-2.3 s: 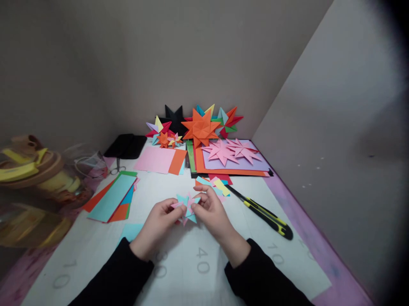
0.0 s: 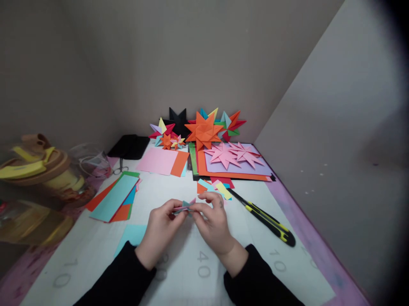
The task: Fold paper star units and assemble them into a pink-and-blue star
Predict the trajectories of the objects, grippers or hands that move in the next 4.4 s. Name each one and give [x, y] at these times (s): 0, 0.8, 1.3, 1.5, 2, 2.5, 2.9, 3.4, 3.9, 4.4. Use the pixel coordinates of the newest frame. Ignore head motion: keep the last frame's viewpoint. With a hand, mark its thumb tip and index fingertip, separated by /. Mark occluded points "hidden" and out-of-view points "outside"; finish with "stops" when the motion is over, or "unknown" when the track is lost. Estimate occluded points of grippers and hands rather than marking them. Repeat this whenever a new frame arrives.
left hand: [185, 211]/[186, 210] [185, 211]/[185, 207] [182, 212]/[185, 206] [182, 212]/[185, 207] [181, 212]/[184, 205] [182, 211]/[183, 202] [183, 211]/[183, 201] stops

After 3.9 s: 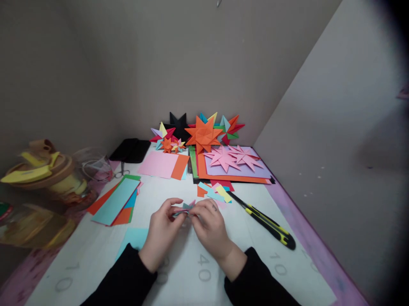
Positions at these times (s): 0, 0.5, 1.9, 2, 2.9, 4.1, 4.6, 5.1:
left hand: [184, 213]/[183, 202] [182, 213]/[182, 203] [185, 214]/[187, 214] [186, 214]/[187, 213] [186, 216]/[188, 216] [188, 214]/[185, 202] [185, 216]/[186, 205] [186, 216]/[186, 205]
right hand: [196, 213]/[189, 215] [195, 213]/[190, 215] [197, 212]/[190, 207] [199, 211]/[192, 206] [198, 212]/[192, 214] [199, 209]/[194, 210] [200, 211]/[192, 213] [196, 210]/[193, 213]

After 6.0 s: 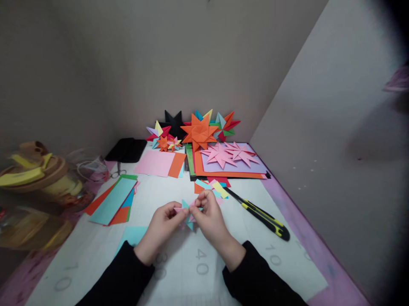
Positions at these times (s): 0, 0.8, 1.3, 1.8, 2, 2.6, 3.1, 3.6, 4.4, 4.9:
pink-and-blue paper star: [187, 213] [187, 208] [185, 208] [186, 209] [185, 210] [186, 214] [188, 209] [188, 211] [186, 206] [186, 202]
left hand: [189, 210]/[185, 217] [186, 212]/[185, 210] [184, 212]/[185, 210] [186, 212]/[186, 210] [187, 213]/[186, 212] [189, 211]/[178, 214] [189, 208]/[186, 216] [189, 210]/[184, 219] [181, 200]/[182, 217] [178, 201]/[176, 215]
right hand: [192, 205]/[198, 199] [196, 210]/[193, 211] [196, 208]/[193, 208] [197, 207]/[192, 210] [196, 207]/[190, 210] [189, 206]/[195, 194] [198, 197]/[204, 193] [191, 205]/[201, 195] [193, 202]/[197, 194] [196, 198]/[199, 202]

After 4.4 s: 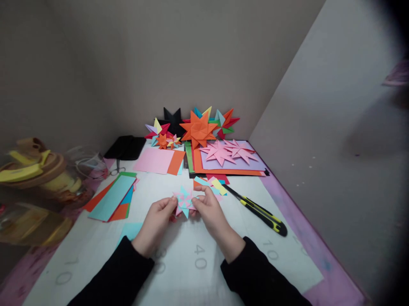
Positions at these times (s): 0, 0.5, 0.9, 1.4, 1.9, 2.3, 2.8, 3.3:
pink-and-blue paper star: [184, 202] [184, 199] [185, 196] [187, 197] [182, 205] [183, 202] [184, 211] [182, 216]
left hand: [179, 197]/[180, 213] [177, 197]/[174, 211] [176, 196]/[176, 196] [175, 197]/[174, 191] [183, 203]/[173, 189] [181, 204]/[175, 194] [174, 208]/[183, 209] [175, 211]/[177, 211]
right hand: [192, 198]/[196, 191] [195, 194]/[197, 198] [199, 192]/[198, 192] [196, 194]/[201, 186] [186, 207]/[190, 194] [191, 204]/[191, 198] [196, 207]/[189, 210] [199, 208]/[191, 212]

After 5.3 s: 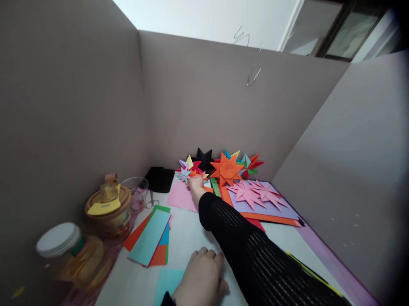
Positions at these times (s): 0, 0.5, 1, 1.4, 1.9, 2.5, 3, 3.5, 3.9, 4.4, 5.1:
light blue paper square: [169, 285] [169, 285] [169, 285] [169, 285] [203, 265] [240, 245] [239, 218] stops
bunch of light blue, green and red paper strips: [150, 235] [150, 235] [150, 235] [150, 235] [150, 235] [150, 235] [162, 235] [202, 237] [262, 251] [313, 295] [313, 295]
blue paper square: [165, 236] [165, 236] [165, 236] [165, 236] [165, 236] [165, 236] [165, 236] [194, 229] [238, 239] [236, 232] [235, 244]
blue paper square: hidden hidden hidden hidden hidden hidden hidden hidden [181, 229] [189, 225] [200, 220]
orange paper strip: [159, 255] [159, 255] [159, 255] [159, 255] [159, 255] [159, 255] [159, 255] [159, 255] [159, 255] [171, 251] [191, 246]
left hand: [225, 286]/[224, 266] [216, 270]/[220, 255] [160, 230]/[147, 225] [157, 231]/[150, 217] unknown

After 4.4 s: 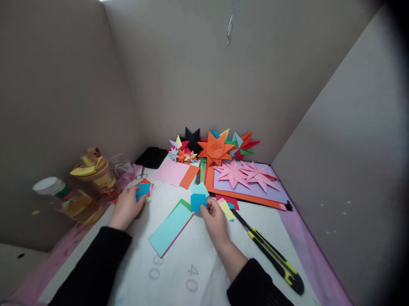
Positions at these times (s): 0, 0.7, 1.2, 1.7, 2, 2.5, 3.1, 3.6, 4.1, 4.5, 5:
light blue paper square: [199, 190] [199, 190] [199, 190] [199, 190] [199, 190] [199, 190] [199, 190] [199, 190] [200, 192] [186, 206] hidden
blue paper square: [199, 203] [190, 212] [204, 201] [202, 207] [193, 218] [193, 211] [193, 216] [190, 218] [185, 211] [185, 213] [191, 213]
blue paper square: [147, 192] [154, 188] [195, 209] [198, 222] [190, 225] [194, 213] [193, 217] [190, 219] [184, 212] [184, 214] [190, 215]
orange paper strip: [141, 210] [150, 207] [184, 210] [160, 222] stops
right hand: [202, 206]/[205, 209] [194, 213]/[195, 213] [206, 203]/[208, 199] [204, 211]/[206, 206] [196, 219]/[203, 220] [198, 213]/[203, 198] [197, 214]/[199, 207] [200, 212]/[198, 206] [203, 201]/[201, 198] [194, 215]/[196, 203] [197, 216]/[193, 209]

